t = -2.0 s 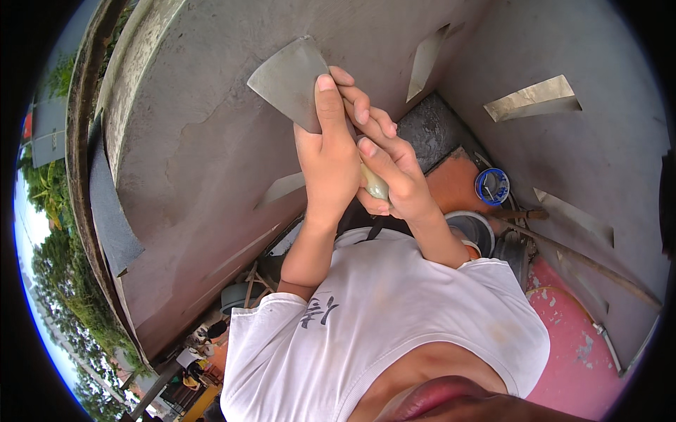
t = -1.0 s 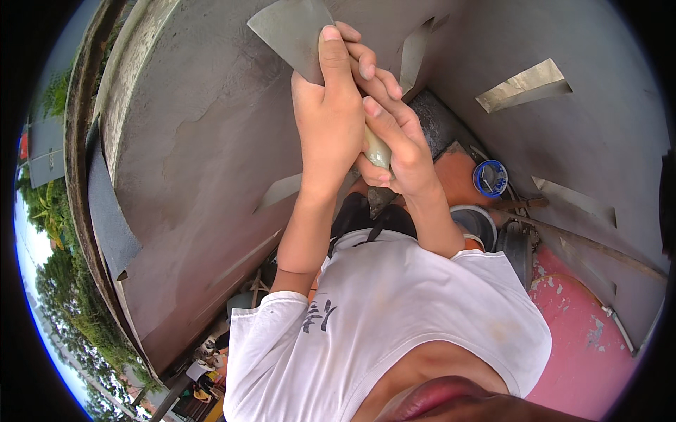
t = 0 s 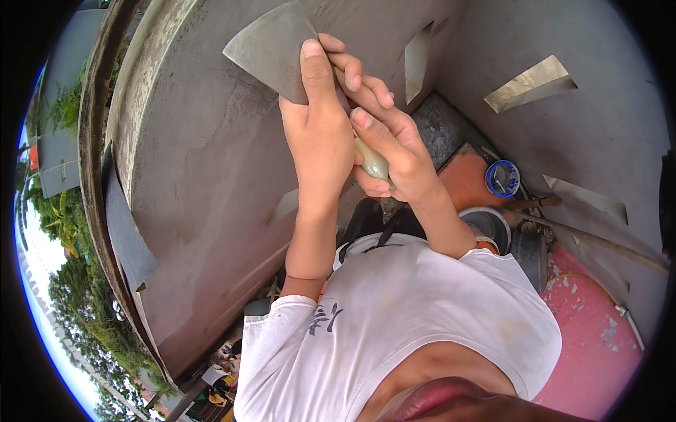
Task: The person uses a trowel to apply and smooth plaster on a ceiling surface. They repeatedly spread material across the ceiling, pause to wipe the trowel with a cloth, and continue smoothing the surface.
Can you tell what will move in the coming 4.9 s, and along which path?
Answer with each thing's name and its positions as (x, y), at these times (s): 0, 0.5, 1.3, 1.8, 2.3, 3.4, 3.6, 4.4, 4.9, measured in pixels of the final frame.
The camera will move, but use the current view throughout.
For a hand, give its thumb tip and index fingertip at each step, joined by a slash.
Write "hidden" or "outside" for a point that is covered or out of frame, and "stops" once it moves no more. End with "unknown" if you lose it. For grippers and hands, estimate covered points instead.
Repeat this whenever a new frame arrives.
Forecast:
metal putty knife with cream handle: (301, 87) (297, 114) (295, 117) (303, 98) (306, 96) (343, 241) (317, 239) (361, 237) (382, 232)
left hand: (311, 47)/(344, 50) (306, 77)/(335, 81) (305, 82)/(335, 86) (309, 61)/(343, 70) (321, 60)/(351, 65) (345, 226)/(358, 228) (315, 227)/(327, 223) (370, 228)/(372, 219) (384, 222)/(389, 210)
right hand: (361, 110)/(326, 84) (358, 138)/(325, 124) (353, 143)/(321, 122) (358, 129)/(324, 106) (368, 125)/(329, 99) (442, 211)/(436, 201) (454, 203)/(448, 192) (485, 208)/(483, 197) (494, 203)/(494, 190)

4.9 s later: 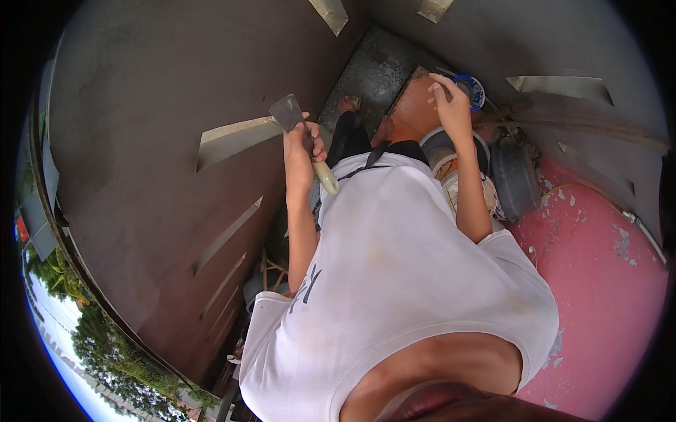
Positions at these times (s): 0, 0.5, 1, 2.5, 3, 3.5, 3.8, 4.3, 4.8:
metal putty knife with cream handle: (302, 137) (302, 126) (252, 119) (181, 80) (181, 58) (171, 42) (170, 71) (139, 69) (144, 90)
left hand: (299, 123)/(307, 113) (278, 110)/(310, 103) (240, 98)/(258, 89) (154, 78)/(194, 64) (153, 53)/(201, 34) (201, 97)/(218, 70) (189, 101)/(195, 73) (161, 101)/(163, 86) (177, 118)/(177, 97)
right hand: (435, 84)/(430, 73) (349, 92)/(336, 79) (264, 100)/(250, 96) (219, 91)/(207, 69) (214, 70)/(205, 51) (190, 50)/(180, 35) (193, 89)/(177, 60) (158, 92)/(130, 103) (131, 90)/(112, 77)

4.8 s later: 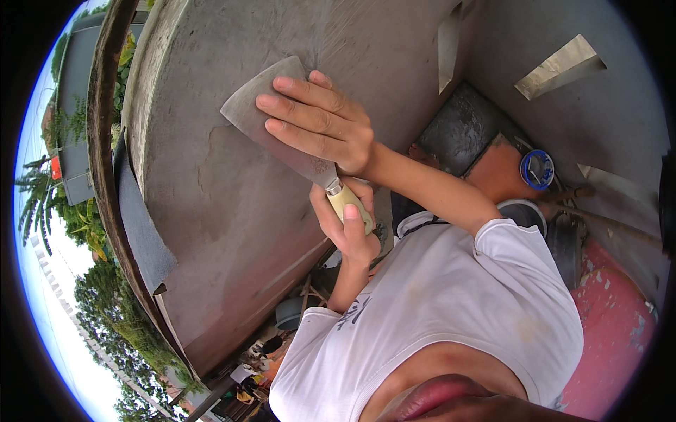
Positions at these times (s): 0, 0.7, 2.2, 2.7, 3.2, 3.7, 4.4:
metal putty knife with cream handle: (301, 153) (322, 155) (350, 90) (358, 94) (377, 35) (402, 22) (442, 142)
left hand: (346, 207)/(327, 164) (367, 208)/(338, 170) (406, 153)/(366, 111) (408, 147)/(366, 108) (423, 105)/(382, 68) (451, 94)/(403, 55) (434, 184)/(430, 152)
right hand: (281, 146)/(265, 127) (280, 158)/(291, 135) (297, 76)/(296, 61) (295, 70)/(296, 60) (315, 7)/outside outside (501, 122)/(491, 98)

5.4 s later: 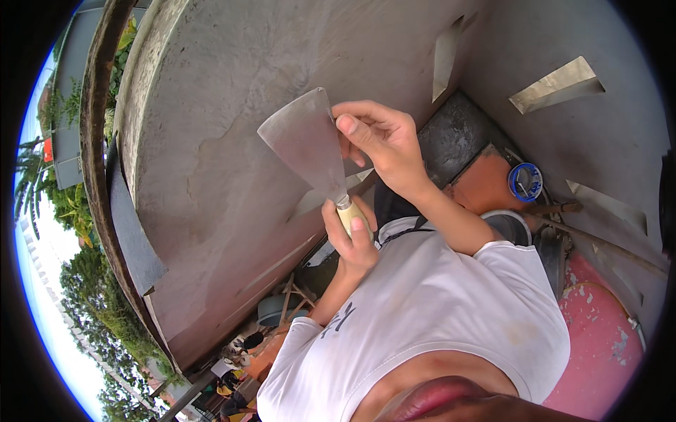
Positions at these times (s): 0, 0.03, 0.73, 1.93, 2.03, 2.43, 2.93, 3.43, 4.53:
metal putty knife with cream handle: (323, 169) (320, 165) (344, 164) (316, 160) (316, 142) (323, 140) (326, 137) (323, 154) (332, 135)
left hand: (356, 219)/(339, 183) (354, 216)/(337, 181) (365, 213)/(350, 180) (355, 210)/(327, 179) (350, 197)/(324, 165) (355, 198)/(330, 166) (361, 193)/(334, 164) (360, 206)/(334, 174) (365, 188)/(343, 157)
right hand: (349, 117)/(329, 116) (341, 113)/(323, 114) (370, 56)/(342, 73) (323, 109)/(306, 124) (328, 92)/(307, 110) (331, 88)/(322, 124) (330, 85)/(308, 109) (327, 98)/(306, 123) (336, 81)/(323, 116)

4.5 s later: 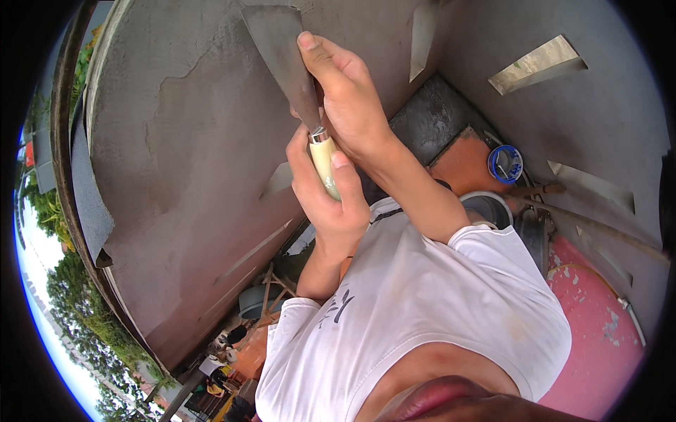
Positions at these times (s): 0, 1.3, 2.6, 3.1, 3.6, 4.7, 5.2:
metal putty knife with cream handle: (300, 97) (308, 85) (319, 73) (349, 1) (351, 27) (309, 91) (315, 60)
left hand: (337, 155)/(312, 125) (353, 138)/(323, 109) (365, 120)/(340, 87) (385, 69)/(360, 38) (399, 94)/(369, 62) (357, 146)/(337, 123) (365, 129)/(333, 106)
right hand: (304, 39)/(290, 76) (307, 22)/(306, 67) (315, 3)/(311, 47) outside outside/(324, 1) (307, 25)/(301, 60) outside/(309, 37)

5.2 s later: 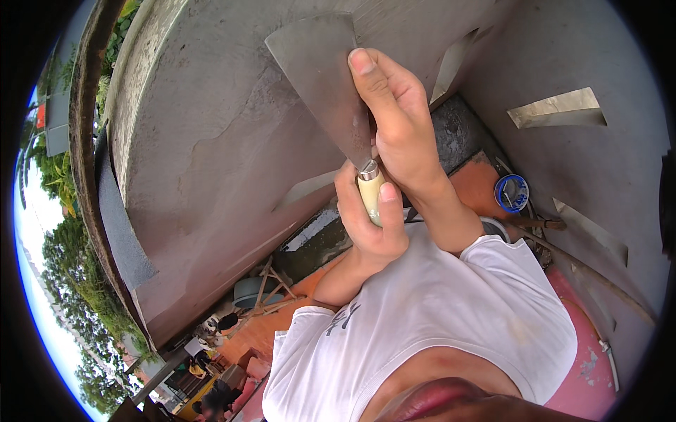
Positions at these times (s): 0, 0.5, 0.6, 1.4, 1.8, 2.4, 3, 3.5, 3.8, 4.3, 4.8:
metal putty knife with cream handle: (343, 121) (336, 123) (329, 147) (359, 117) (374, 111) (364, 106) (371, 97) (359, 109) (349, 108) (372, 97) (365, 89)
left hand: (381, 189)/(355, 157) (376, 193)/(350, 163) (375, 203)/(353, 172) (404, 181)/(372, 145) (416, 177)/(386, 139) (400, 171)/(383, 135) (402, 161)/(383, 128) (390, 171)/(377, 139) (380, 169)/(361, 136) (406, 166)/(382, 128) (394, 158)/(373, 122)
right hand: (353, 56)/(340, 102) (344, 63)/(326, 103) (339, 79)/(326, 119) (372, 42)/(367, 96) (380, 32)/(392, 93) (366, 35)/(364, 82) (375, 25)/(371, 73) (364, 36)/(349, 79) (358, 38)/(334, 75) (380, 22)/(383, 78) (387, 16)/(377, 71)

